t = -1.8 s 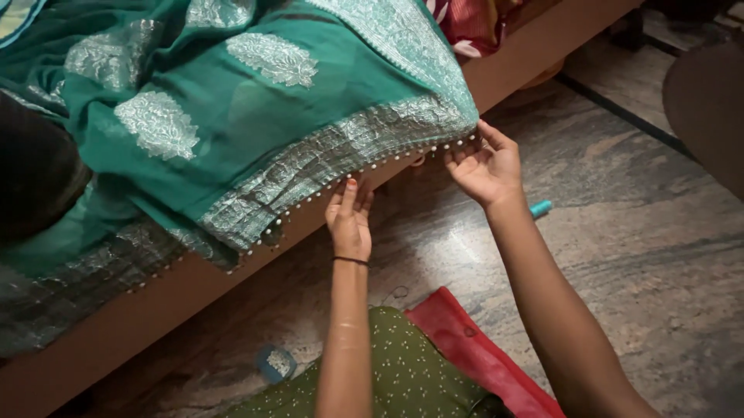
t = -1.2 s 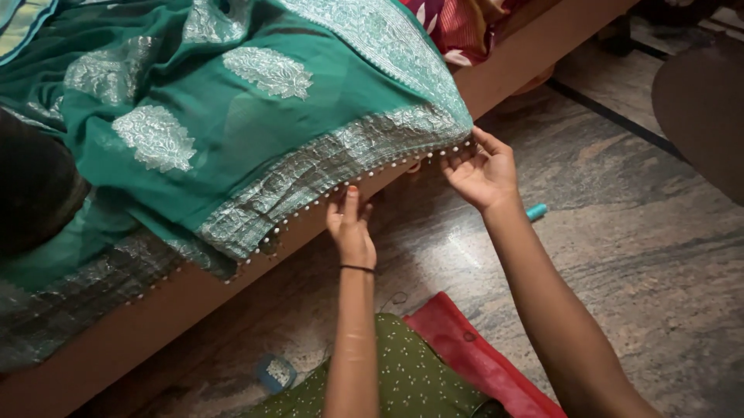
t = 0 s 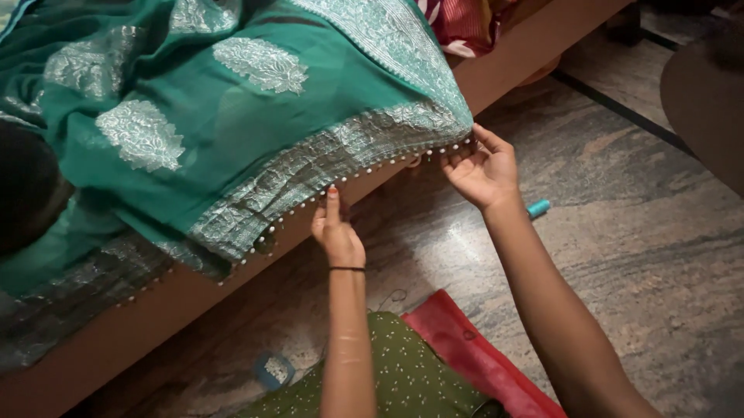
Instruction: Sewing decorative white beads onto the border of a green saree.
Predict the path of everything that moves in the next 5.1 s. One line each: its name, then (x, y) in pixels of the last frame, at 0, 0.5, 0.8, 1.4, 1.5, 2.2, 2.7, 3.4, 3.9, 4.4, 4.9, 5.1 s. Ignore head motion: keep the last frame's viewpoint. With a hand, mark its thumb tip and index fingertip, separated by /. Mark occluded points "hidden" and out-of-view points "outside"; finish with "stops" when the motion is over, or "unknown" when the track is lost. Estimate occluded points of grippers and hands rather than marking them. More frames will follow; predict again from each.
green saree with silver border: (217, 125) (215, 127) (217, 131) (239, 134) (238, 138) (239, 143) (235, 133) stops
left hand: (333, 193)/(334, 192) (333, 196)/(337, 198) (331, 201)/(334, 198) (338, 203)/(338, 201) (341, 204)/(341, 202) (333, 211)/(334, 207) (336, 206)/(339, 203) (325, 212)/(323, 211) (327, 211)/(323, 207) (317, 216)/(309, 207) (314, 218)/(313, 216) (314, 219)/(308, 214)

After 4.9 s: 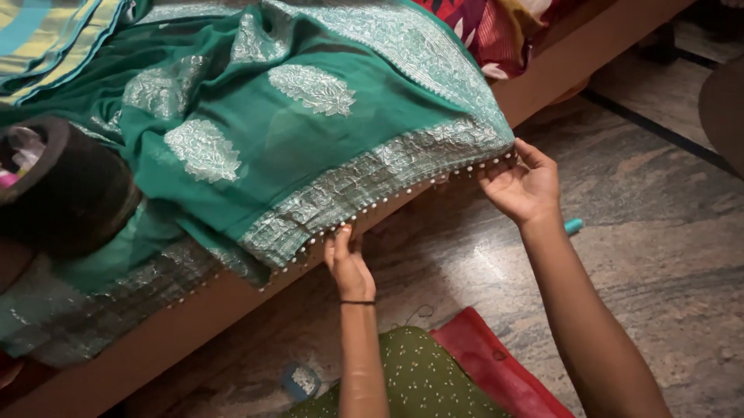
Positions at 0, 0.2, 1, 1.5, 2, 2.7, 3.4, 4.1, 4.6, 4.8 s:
left hand: (344, 230)/(342, 228) (344, 231)/(338, 226) (337, 234)/(335, 233) (338, 233)/(335, 231) (335, 234)/(336, 232) (335, 237)/(335, 232) (327, 238)/(326, 235) (316, 243)/(319, 240) (313, 247)/(318, 243) (317, 250)/(321, 248)

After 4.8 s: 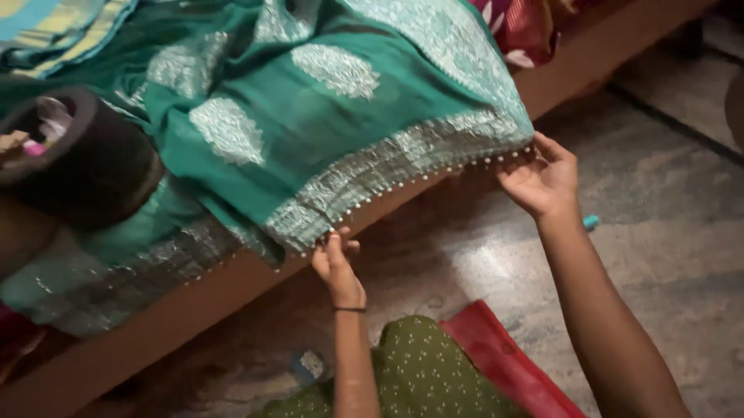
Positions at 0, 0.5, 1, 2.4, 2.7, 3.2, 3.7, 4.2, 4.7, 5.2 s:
left hand: (330, 237)/(334, 235) (340, 239)/(346, 238) (351, 243)/(351, 238) (353, 240)/(362, 236) (353, 244)/(363, 244) (339, 245)/(365, 227) (323, 246)/(352, 221) (319, 260)/(336, 244) (371, 261)/(362, 243) (400, 245)/(355, 227)
right hand: (539, 134)/(526, 131) (547, 132)/(534, 130) (415, 205)/(398, 210) (392, 193)/(382, 199) (387, 200)/(370, 208) (408, 188)/(395, 188) (429, 187)/(414, 186) (453, 183)/(440, 180) (455, 182)/(444, 176) (451, 186)/(438, 183)

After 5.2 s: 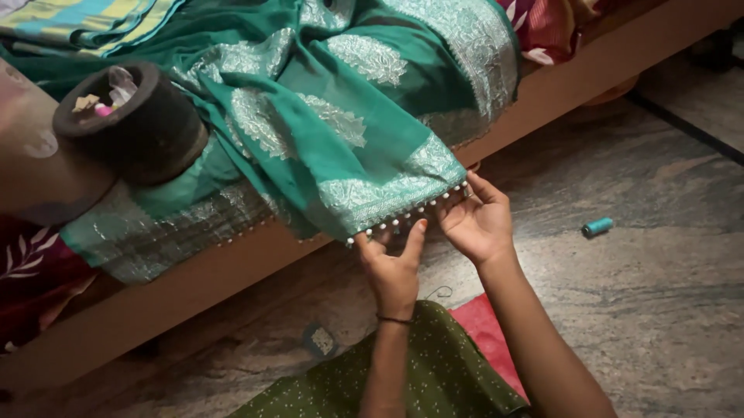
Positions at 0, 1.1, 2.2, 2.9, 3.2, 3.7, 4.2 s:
green saree with silver border: (325, 116) (332, 115) (348, 117) (335, 130) (325, 143) (327, 146) (310, 158)
left hand: (423, 225)/(382, 207) (415, 234)/(399, 216) (389, 251)/(382, 232) (322, 266)/(343, 215) (309, 263)/(336, 210) (287, 269)/(318, 216) (276, 268)/(301, 226)
right hand: (473, 175)/(461, 172) (465, 187)/(449, 190) (460, 190)/(445, 190) (474, 179)/(459, 176) (479, 161)/(460, 162) (493, 163)/(475, 165) (525, 142)/(497, 154)

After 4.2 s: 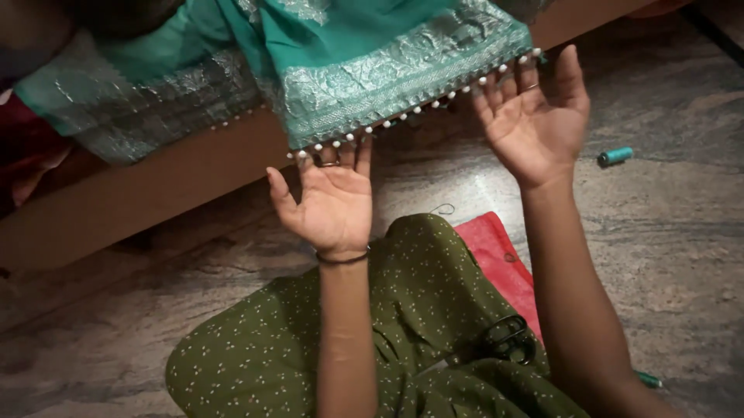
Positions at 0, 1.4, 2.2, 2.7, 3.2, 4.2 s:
green saree with silver border: (314, 44) (333, 18) (318, 23) (326, 21) (329, 31) (337, 28)
left hand: (268, 176)/(299, 131) (290, 168)/(321, 133) (269, 147)/(294, 126) (215, 177)/(235, 148) (245, 164)/(266, 140) (338, 139)/(364, 127)
right hand: (573, 53)/(538, 66) (472, 91)/(456, 89) (566, 48)/(550, 43) (565, 50)/(549, 44) (561, 68)/(545, 61) (534, 92)/(521, 87)

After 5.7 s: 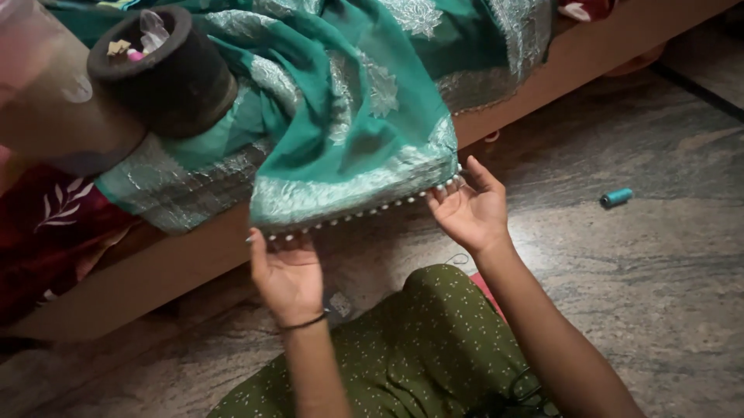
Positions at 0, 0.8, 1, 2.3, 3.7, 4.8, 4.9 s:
green saree with silver border: (349, 102) (341, 95) (338, 95) (327, 97) (310, 108) (302, 135) (302, 136)
left hand: (253, 234)/(258, 218) (341, 248)/(391, 219) (352, 221)/(378, 206) (234, 245)/(246, 229) (210, 255)/(225, 231) (199, 284)/(224, 243) (198, 285)/(223, 241)
right hand: (471, 159)/(455, 165) (398, 199)/(391, 199) (397, 202)/(391, 203) (464, 142)/(456, 144) (487, 139)/(481, 138) (499, 142)/(492, 139) (498, 141)/(490, 140)

